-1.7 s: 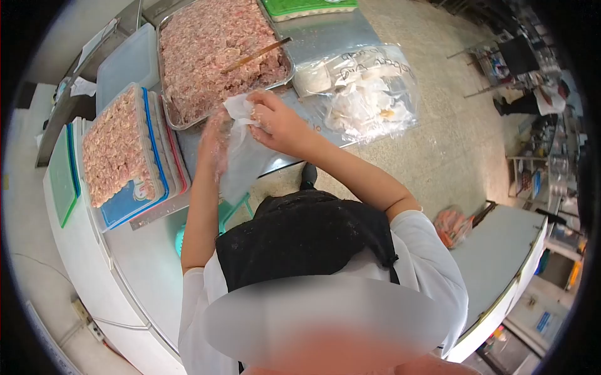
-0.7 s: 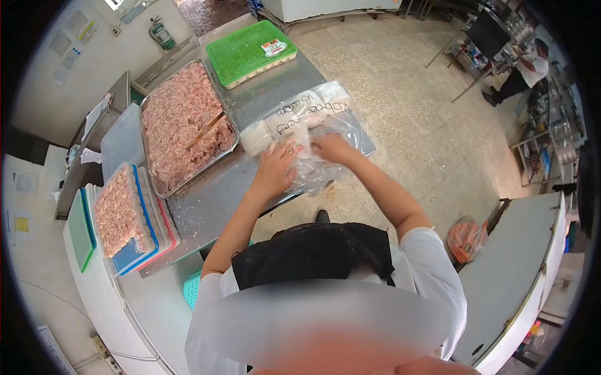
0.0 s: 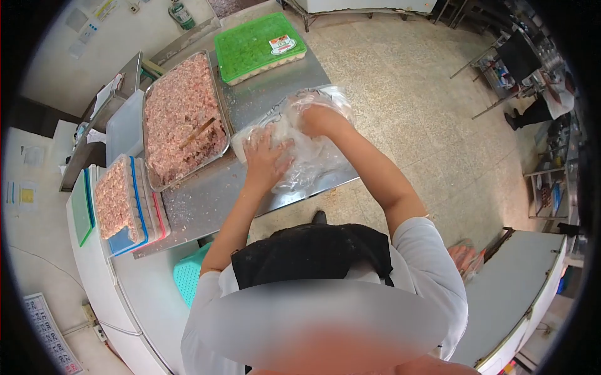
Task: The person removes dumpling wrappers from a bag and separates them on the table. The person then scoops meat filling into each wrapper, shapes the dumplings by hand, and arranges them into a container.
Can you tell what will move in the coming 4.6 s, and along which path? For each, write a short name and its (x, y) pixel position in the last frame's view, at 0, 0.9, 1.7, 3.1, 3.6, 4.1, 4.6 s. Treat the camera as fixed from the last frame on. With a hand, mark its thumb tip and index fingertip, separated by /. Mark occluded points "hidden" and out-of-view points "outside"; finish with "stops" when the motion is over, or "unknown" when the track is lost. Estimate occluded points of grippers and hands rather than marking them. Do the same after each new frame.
large clear plastic bag with black writing: (300, 139) (286, 154) (304, 144) stops
stack of round dumpling wrappers: hidden (308, 127) (191, 225) (202, 199) (202, 200) (192, 198) (196, 197)
translucent plastic wrapping sheet: hidden (306, 126) (187, 229) (197, 196) (197, 191) (189, 189) (190, 186)
left hand: (292, 160)/(290, 145) (228, 184)/(226, 167) (187, 304)/(186, 300) (200, 202)/(192, 193) (195, 193)/(194, 187) (180, 199)/(179, 194) (189, 198)/(185, 190)
right hand: (308, 130)/(308, 122) (327, 110)/(320, 104) (208, 233)/(187, 223) (202, 183)/(202, 180) (201, 188)/(199, 177) (205, 185)/(205, 175) (203, 181)/(204, 173)

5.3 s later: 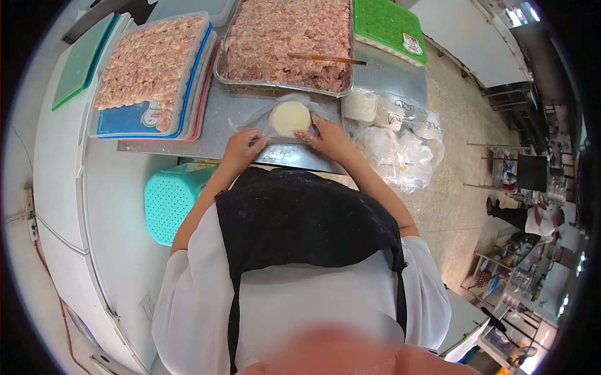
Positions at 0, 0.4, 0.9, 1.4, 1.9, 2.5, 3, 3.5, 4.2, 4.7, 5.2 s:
stack of round dumpling wrappers: (289, 119) (289, 119) (289, 119) (288, 114) (287, 120) (300, 133) (300, 133) hidden hidden (295, 130) (293, 126)
translucent plastic wrapping sheet: (284, 129) (285, 138) (282, 132) (302, 155) stops
small bunch of round dumpling wrappers: hidden hidden hidden hidden hidden (293, 109) (345, 96) (296, 97) (266, 121) (319, 119) (326, 126)
left hand: (265, 145)/(262, 139) (255, 165)/(263, 160) (251, 129)/(257, 103) (273, 101)/(285, 100) (269, 105)/(282, 100) (267, 115)/(270, 95) (332, 99)/(341, 95) (265, 65)/(326, 77) (268, 68)/(320, 80) (293, 134)/(298, 117) (301, 124)/(303, 106)
right hand: (300, 136)/(312, 114) (311, 144)/(312, 121) (315, 121)/(311, 107) (300, 113)/(299, 98) (284, 136)/(290, 117) (293, 121)/(299, 108) (349, 99)/(356, 81) (292, 119)/(289, 104) (268, 103)/(281, 82) (323, 109)/(323, 101) (323, 104)/(321, 95)

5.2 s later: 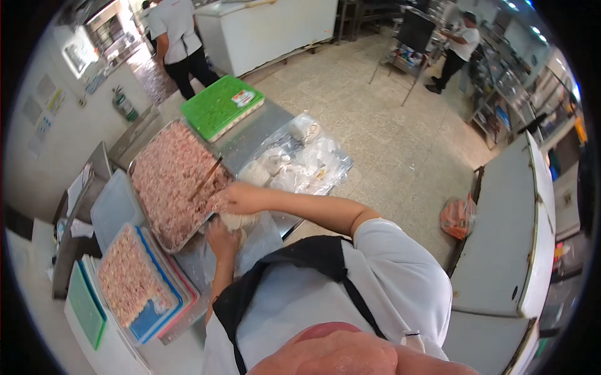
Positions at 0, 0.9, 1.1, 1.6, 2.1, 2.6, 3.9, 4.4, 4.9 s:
translucent plastic wrapping sheet: (255, 242) (255, 242) (255, 242) (255, 242) (255, 242) (255, 242) (245, 246) (245, 238) (240, 242)
small bunch of round dumpling wrappers: (239, 217) (194, 259) (211, 212) (230, 230) (215, 233) (210, 232) hidden hidden hidden
left hand: (236, 229)/(225, 218) (167, 263)/(181, 236) (180, 231)/(203, 205) (194, 205)/(236, 181) (172, 238)/(204, 205) (169, 242)/(199, 209) (229, 271)/(223, 268) (216, 240)/(215, 234) (229, 247)/(215, 235)
right hand: (222, 210)/(217, 206) (211, 235)/(204, 222) (214, 209)/(210, 196) (241, 220)/(235, 215) (208, 230)/(199, 224) (212, 240)/(201, 234) (222, 225)/(213, 222) (238, 200)/(231, 199) (298, 173)/(291, 170)

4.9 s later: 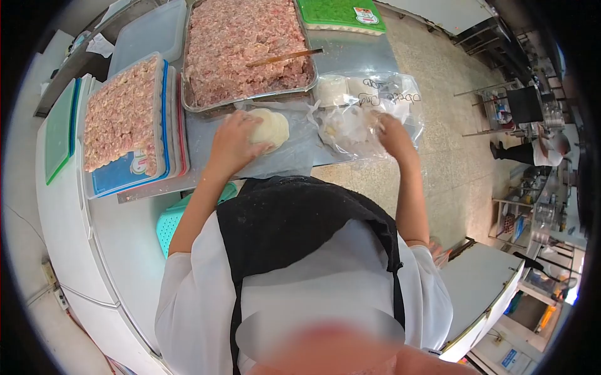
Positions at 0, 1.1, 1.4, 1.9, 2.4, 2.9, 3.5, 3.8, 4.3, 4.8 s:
stack of round dumpling wrappers: (267, 129) (250, 133) stops
flat wooden filling spatula: (285, 57) (280, 66) (309, 76) (275, 83) (263, 77) hidden hidden hidden (250, 53) (262, 62)
round dumpling wrapper with meat filling: hidden hidden hidden hidden hidden (238, 123) (230, 115) (226, 121) (213, 69) (218, 77)
left hand: (264, 145)/(258, 123) (241, 140)/(244, 131) (239, 138)/(240, 132) (253, 135)/(244, 126) (251, 132)/(249, 128) (241, 133)/(238, 126) (230, 124)/(230, 118) (216, 118)/(223, 108) (193, 65)/(205, 57) (182, 70)/(201, 59)
right hand: (380, 125)/(374, 116) (294, 68)/(295, 68) (320, 71)/(325, 73) (282, 79)/(287, 79) (276, 68)/(277, 69) (260, 91)/(264, 90) (246, 83)/(248, 81) (233, 93)/(238, 91) (256, 60)/(260, 68) (302, 62)/(288, 55)

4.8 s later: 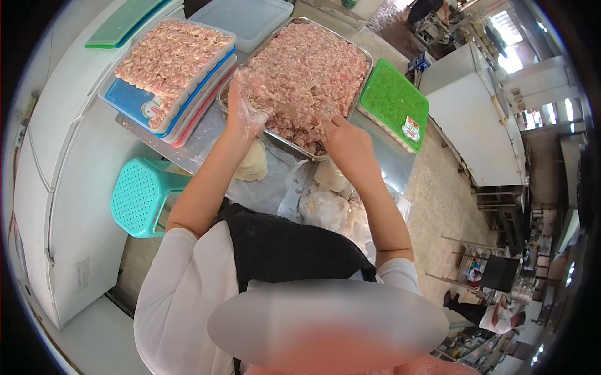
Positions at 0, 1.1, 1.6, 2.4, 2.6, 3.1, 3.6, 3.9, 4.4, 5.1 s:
flat wooden filling spatula: (299, 112) (312, 110) (323, 122) (305, 124) (288, 125) (222, 118) (253, 154) (257, 155) (320, 132) (317, 146)
round dumpling wrapper with meat filling: (257, 97) (277, 97) (297, 104) (269, 110) (245, 106) (134, 89) (153, 100) (152, 101) (155, 101) (159, 101)
left hand: (236, 70)/(258, 73) (301, 111)/(299, 95) (308, 120)/(313, 97) (270, 131)/(276, 101) (249, 129)/(251, 96) (124, 108)/(127, 89) (146, 111)/(154, 78) (147, 107)/(150, 73) (166, 107)/(169, 84) (233, 124)/(235, 122)
right hand: (326, 136)/(320, 123) (336, 127)/(330, 111) (343, 135)/(336, 127) (338, 147)/(334, 135) (323, 146)/(317, 126) (225, 128)/(230, 112) (253, 183)/(255, 174) (258, 182)/(261, 173) (341, 139)/(344, 142) (328, 152)/(329, 153)

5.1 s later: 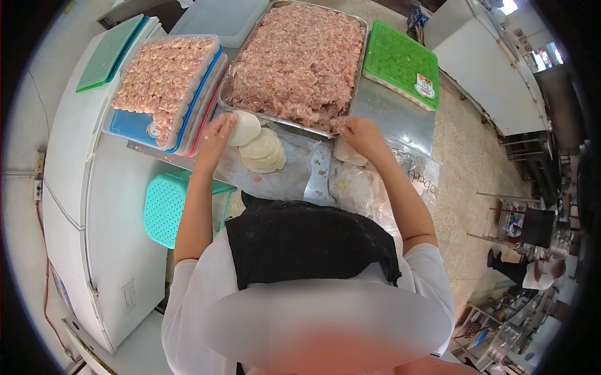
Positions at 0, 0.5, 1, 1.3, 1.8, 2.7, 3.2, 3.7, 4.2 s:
flat wooden filling spatula: (329, 124) (301, 108) (293, 93) (293, 92) (315, 99) (291, 111) (196, 125) (239, 137) (263, 117)
round dumpling wrapper with meat filling: (242, 128) (239, 91) (261, 81) (263, 84) (280, 92) (257, 107) (171, 115) (129, 123) (145, 122)
left hand: (238, 122)/(240, 119) (229, 81)/(239, 79) (226, 60)/(266, 61) (229, 55)/(263, 58) (293, 100)/(291, 66) (267, 126)/(271, 104) (180, 135)/(178, 107) (130, 135)/(128, 112) (138, 127)/(137, 104)
right hand: (342, 127)/(343, 128) (315, 119)/(315, 120) (326, 126)/(320, 108) (331, 115)/(324, 98) (348, 121)/(344, 114) (331, 124)/(327, 114) (235, 137)/(228, 126) (251, 159)/(251, 148) (284, 142)/(286, 140)

